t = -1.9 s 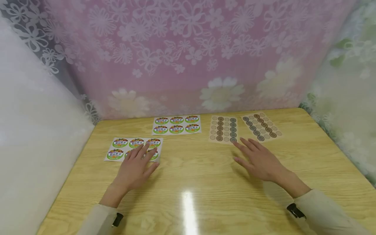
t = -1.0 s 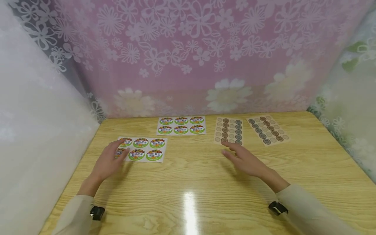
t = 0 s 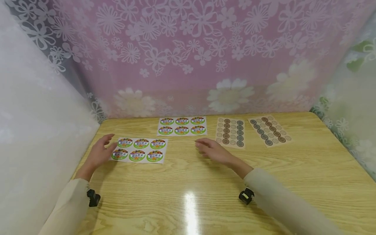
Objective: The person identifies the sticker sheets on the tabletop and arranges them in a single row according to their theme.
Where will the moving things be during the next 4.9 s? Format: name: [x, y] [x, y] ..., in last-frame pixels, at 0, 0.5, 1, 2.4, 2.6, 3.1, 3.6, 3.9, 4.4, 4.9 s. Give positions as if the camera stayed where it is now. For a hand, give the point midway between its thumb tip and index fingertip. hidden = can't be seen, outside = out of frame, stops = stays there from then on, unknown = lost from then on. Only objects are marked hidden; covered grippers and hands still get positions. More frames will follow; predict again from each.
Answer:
white sheet of green oval stickers: [140, 150] [140, 150] [140, 150] [140, 150] [140, 150] [139, 149] [140, 150] [139, 150] [139, 153] [136, 160]
left hand: [120, 138] [121, 138] [124, 138] [128, 140] [128, 141] [129, 141] [128, 141] [128, 140] [124, 141] [120, 144]
right hand: [200, 142] [187, 140] [175, 140] [167, 143] [167, 143] [167, 144] [167, 144] [167, 142] [166, 141] [164, 147]

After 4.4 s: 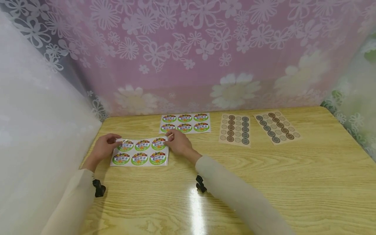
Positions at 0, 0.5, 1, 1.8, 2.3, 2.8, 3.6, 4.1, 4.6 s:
white sheet of green oval stickers: [141, 152] [138, 159] [127, 168] [116, 179] stops
left hand: [126, 139] [122, 143] [112, 152] [103, 162] [103, 164] [102, 164] [105, 160] [120, 151] [145, 143]
right hand: [168, 139] [167, 146] [158, 156] [146, 167] [148, 165] [147, 165] [153, 162] [168, 154] [195, 142]

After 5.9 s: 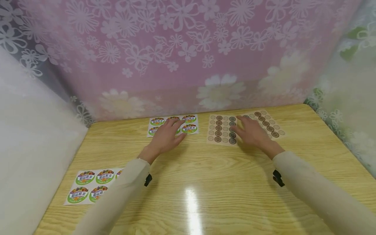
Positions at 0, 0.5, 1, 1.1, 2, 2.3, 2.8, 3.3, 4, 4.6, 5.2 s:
brown sheet of round stickers: [222, 129] [222, 129] [222, 129] [222, 129] [222, 129] [222, 129] [222, 129] [222, 128] [222, 128] [223, 129] [217, 140]
left hand: [190, 127] [204, 122] [213, 121] [214, 121] [214, 117] [214, 117] [215, 118] [215, 117] [215, 118] [217, 115] [211, 125]

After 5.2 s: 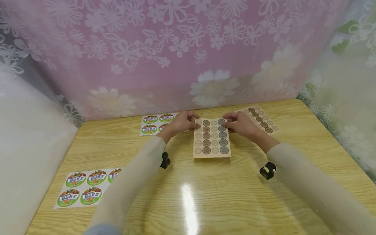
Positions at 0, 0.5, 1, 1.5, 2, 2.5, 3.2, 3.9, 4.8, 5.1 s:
brown sheet of round stickers: [211, 137] [193, 152] [168, 169] [152, 177] [149, 179] [164, 176] [199, 175] [220, 174] stops
left hand: [205, 122] [186, 135] [161, 149] [147, 157] [145, 159] [157, 157] [189, 156] [208, 156] [210, 156] [196, 147]
right hand: [226, 120] [209, 133] [184, 148] [169, 155] [167, 157] [181, 154] [212, 153] [231, 153] [233, 155] [232, 150]

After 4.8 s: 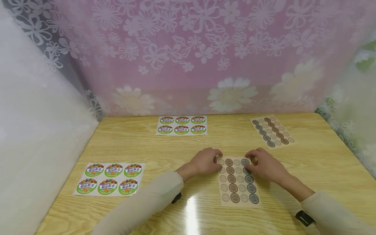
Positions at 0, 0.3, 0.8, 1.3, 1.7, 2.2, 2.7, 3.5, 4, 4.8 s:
left hand: [224, 160] [211, 151] [171, 129] [157, 122] [156, 121] [160, 119] [165, 118] [167, 119] stops
right hand: [248, 161] [247, 156] [240, 140] [232, 127] [223, 123] [213, 120] [208, 118] [206, 119] stops

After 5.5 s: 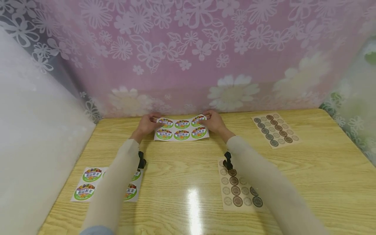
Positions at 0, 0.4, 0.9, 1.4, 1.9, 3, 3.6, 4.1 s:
white sheet of green oval stickers: [182, 129] [178, 133] [179, 142] [178, 159] [179, 178] [174, 187] stops
left hand: [167, 120] [163, 125] [160, 132] [159, 147] [156, 162] [152, 171] stops
right hand: [205, 118] [202, 120] [206, 129] [208, 148] [208, 165] [205, 176] [205, 177] [210, 176]

